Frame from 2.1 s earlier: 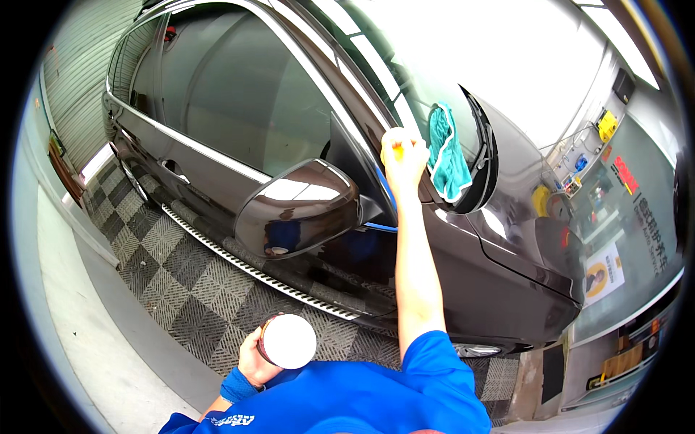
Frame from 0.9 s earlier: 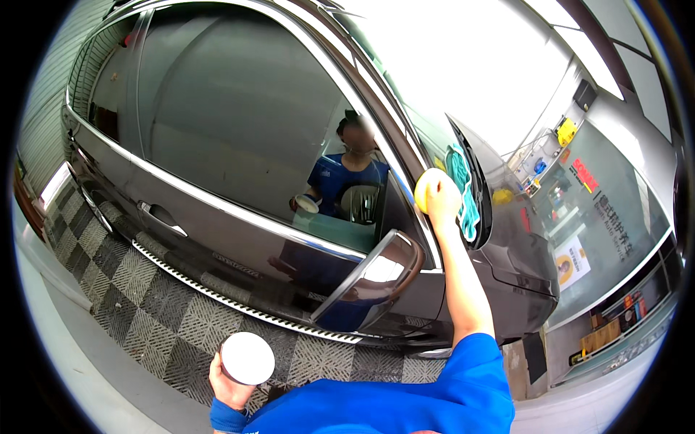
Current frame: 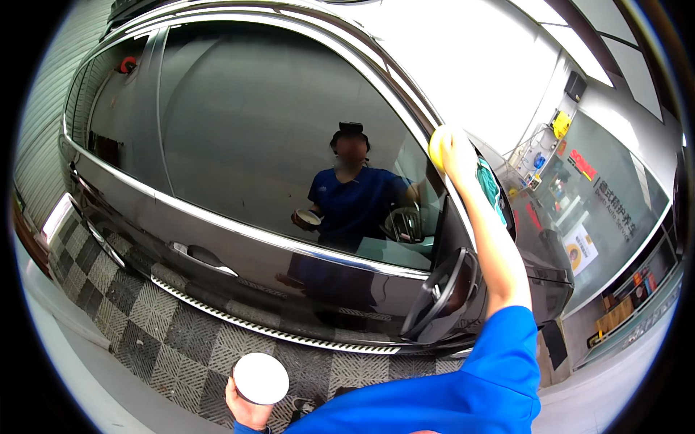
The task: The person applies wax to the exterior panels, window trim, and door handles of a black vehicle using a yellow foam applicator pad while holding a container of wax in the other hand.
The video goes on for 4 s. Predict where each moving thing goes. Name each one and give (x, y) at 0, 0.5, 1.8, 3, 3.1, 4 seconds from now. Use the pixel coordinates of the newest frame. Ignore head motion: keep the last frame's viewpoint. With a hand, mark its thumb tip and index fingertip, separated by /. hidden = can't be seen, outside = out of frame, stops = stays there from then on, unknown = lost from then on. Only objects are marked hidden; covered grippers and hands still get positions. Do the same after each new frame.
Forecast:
yellow foam applicator pad: (442, 148) (431, 104) (450, 134) (374, 39) (370, 34) (356, 29)
open red tub of white wax: (260, 380) (202, 349) (173, 267) (113, 229) (107, 232) (94, 209)
left hand: (223, 374)/(242, 358) (176, 355)/(190, 338) (152, 247)/(172, 247) (113, 232)/(120, 220) (109, 236)/(114, 224) (88, 206)/(99, 197)
right hand: (444, 129)/(447, 133) (433, 90)/(437, 93) (458, 120)/(460, 128) (368, 28)/(381, 22) (362, 27)/(377, 22) (345, 27)/(357, 18)

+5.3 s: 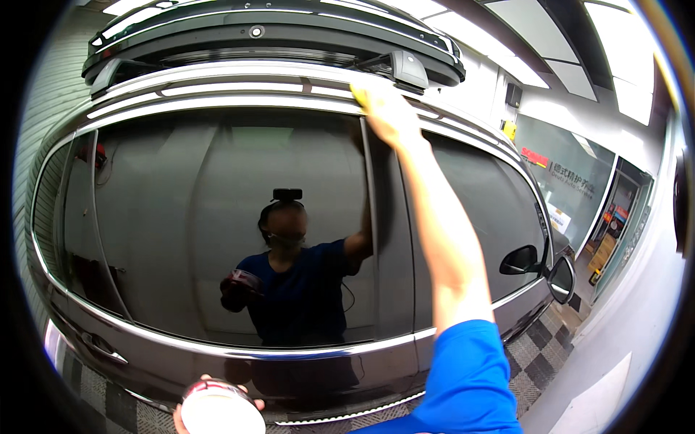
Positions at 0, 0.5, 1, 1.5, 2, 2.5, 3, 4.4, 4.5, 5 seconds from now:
yellow foam applicator pad: (362, 93) (364, 93) (354, 91) (337, 90) (354, 91) (277, 77) (234, 73) (96, 109) (98, 104) (94, 108)
open red tub of white wax: (221, 411) (210, 387) (192, 375) (91, 335) (62, 307) (72, 310) (63, 284) (39, 260) (37, 274) hidden
left hand: (183, 403)/(211, 380) (171, 374)/(206, 354) (151, 360)/(182, 335) (68, 311)/(89, 296) (48, 293)/(60, 282) (56, 288)/(77, 280) (46, 264)/(66, 254) unknown
right hand: (360, 87)/(365, 86) (362, 86)/(368, 82) (357, 86)/(357, 86) (335, 82)/(347, 81) (347, 78)/(354, 80) (265, 70)/(282, 70) (220, 73)/(237, 66) (88, 116)/(97, 104) (93, 108)/(104, 96) (88, 110)/(99, 97)

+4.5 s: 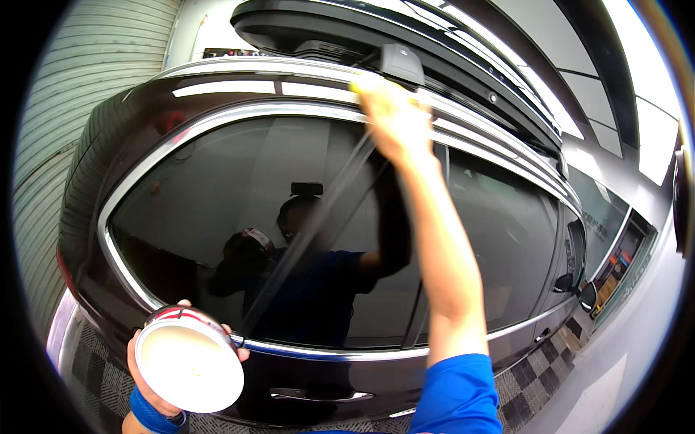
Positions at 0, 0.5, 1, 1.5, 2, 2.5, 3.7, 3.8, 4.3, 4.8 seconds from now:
yellow foam applicator pad: (366, 91) (349, 90) (339, 85) (321, 84) (178, 104) (74, 283) (289, 86) (182, 86) (158, 98) (130, 147)
open red tub of white wax: (189, 361) (105, 328) (73, 306) (74, 298) (77, 261) (68, 287) (65, 310) (68, 302) (62, 315) (68, 307)
left hand: (129, 319)/(181, 297) (75, 291)/(104, 279) (51, 276)/(75, 270) (51, 276)/(75, 265) (55, 253)/(71, 236) (57, 277)/(68, 259) (49, 295)/(60, 282) (53, 294)/(65, 281) (47, 300)/(59, 287) (51, 292)/(64, 279)
right hand: (364, 93)/(372, 84) (343, 88)/(354, 77) (326, 69)/(345, 65) (313, 82)/(316, 76) (180, 115)/(184, 117) (72, 302)/(73, 294) (272, 77)/(283, 87) (178, 95)/(181, 89) (154, 105)/(154, 96) (134, 151)/(136, 137)

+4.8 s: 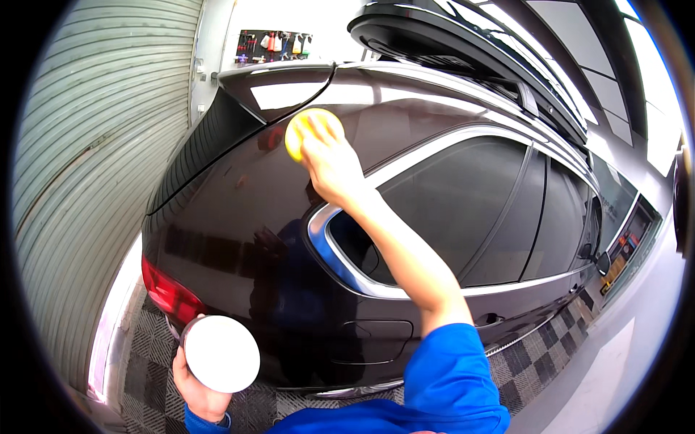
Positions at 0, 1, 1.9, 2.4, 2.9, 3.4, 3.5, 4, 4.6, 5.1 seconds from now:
yellow foam applicator pad: (313, 135) (393, 127) (365, 108) (369, 110) (313, 138) (310, 150) (281, 149) (268, 186) (365, 151) (299, 201)
open red tub of white wax: (220, 353) (237, 365) (144, 305) (146, 312) (156, 311) (148, 313) (147, 313) (142, 326) (155, 329) (156, 334)
left hand: (179, 346)/(196, 317) (195, 358)/(212, 327) (117, 288)/(137, 274) (119, 292)/(140, 279) (123, 293)/(146, 279) unknown
right hand: (322, 140)/(323, 124) (383, 143)/(386, 131) (360, 114)/(372, 108) (365, 110)/(367, 93) (299, 156)/(313, 146) (282, 171)/(295, 167) (265, 173)/(279, 166) (254, 210)/(266, 192) (328, 169)/(356, 137) (281, 225)/(288, 182)

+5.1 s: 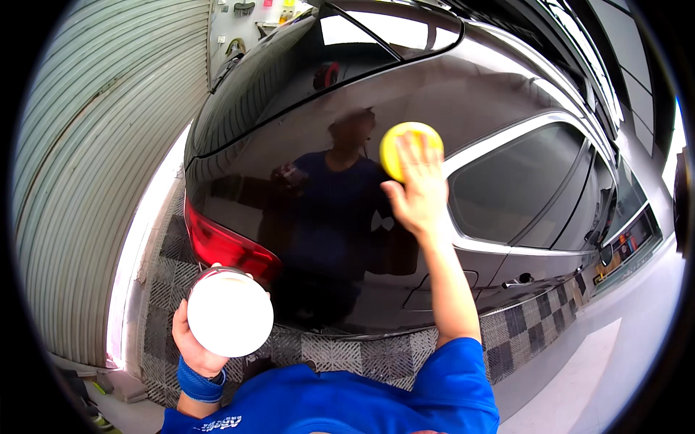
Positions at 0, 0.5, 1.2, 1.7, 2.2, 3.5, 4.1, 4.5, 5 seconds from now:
yellow foam applicator pad: (410, 151) (414, 125) (332, 131) (286, 164) (215, 177) (237, 206) (280, 206) (360, 174) (334, 189)
open red tub of white wax: (229, 311) (181, 283) (177, 284) (163, 299) (154, 300) (141, 299) (149, 291) (162, 281) (179, 279)
left hand: (181, 292)/(216, 264) (140, 267)/(171, 244) (137, 265)/(168, 246) (128, 286)/(153, 263) (121, 293)/(141, 271) (111, 286)/(133, 261) (118, 274)/(145, 252) (130, 264)/(164, 245) (146, 252)/(188, 238)
right hand: (383, 174)/(401, 130) (376, 146)/(399, 110) (303, 159)/(319, 119) (269, 195)/(269, 156) (200, 213)/(203, 170) (224, 224)/(223, 190) (263, 222)/(268, 189) (319, 193)/(337, 162) (314, 203)/(327, 169)

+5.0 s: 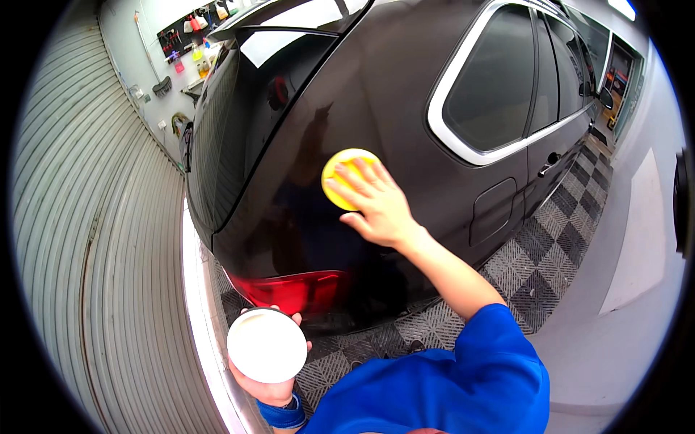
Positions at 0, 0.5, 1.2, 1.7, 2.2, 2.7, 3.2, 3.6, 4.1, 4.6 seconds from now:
yellow foam applicator pad: (351, 179) (413, 156) (361, 185) (339, 314) (367, 328) (476, 188) (460, 176) (414, 179) (426, 158) (356, 182)
open red tub of white wax: (266, 345) (259, 353) (288, 334) (326, 333) (360, 333) (358, 328) (349, 330) (345, 334) (323, 344) (320, 352)
left hand: (222, 342)/(251, 305) (220, 360)/(239, 320) (247, 344)/(261, 313) (310, 335)/(304, 302) (342, 319)/(344, 295) (326, 317)/(337, 293) (314, 323)/(325, 297) (308, 327)/(320, 302) (287, 340)/(299, 314) (282, 349)/(293, 321)
right hand: (341, 202)/(334, 165) (391, 175)/(399, 138) (358, 206)/(358, 200) (345, 340)/(350, 330) (371, 350)/(369, 342) (467, 189)/(475, 188) (453, 183)/(453, 180) (422, 184)/(420, 184) (412, 161)/(412, 159) (356, 188)/(359, 185)

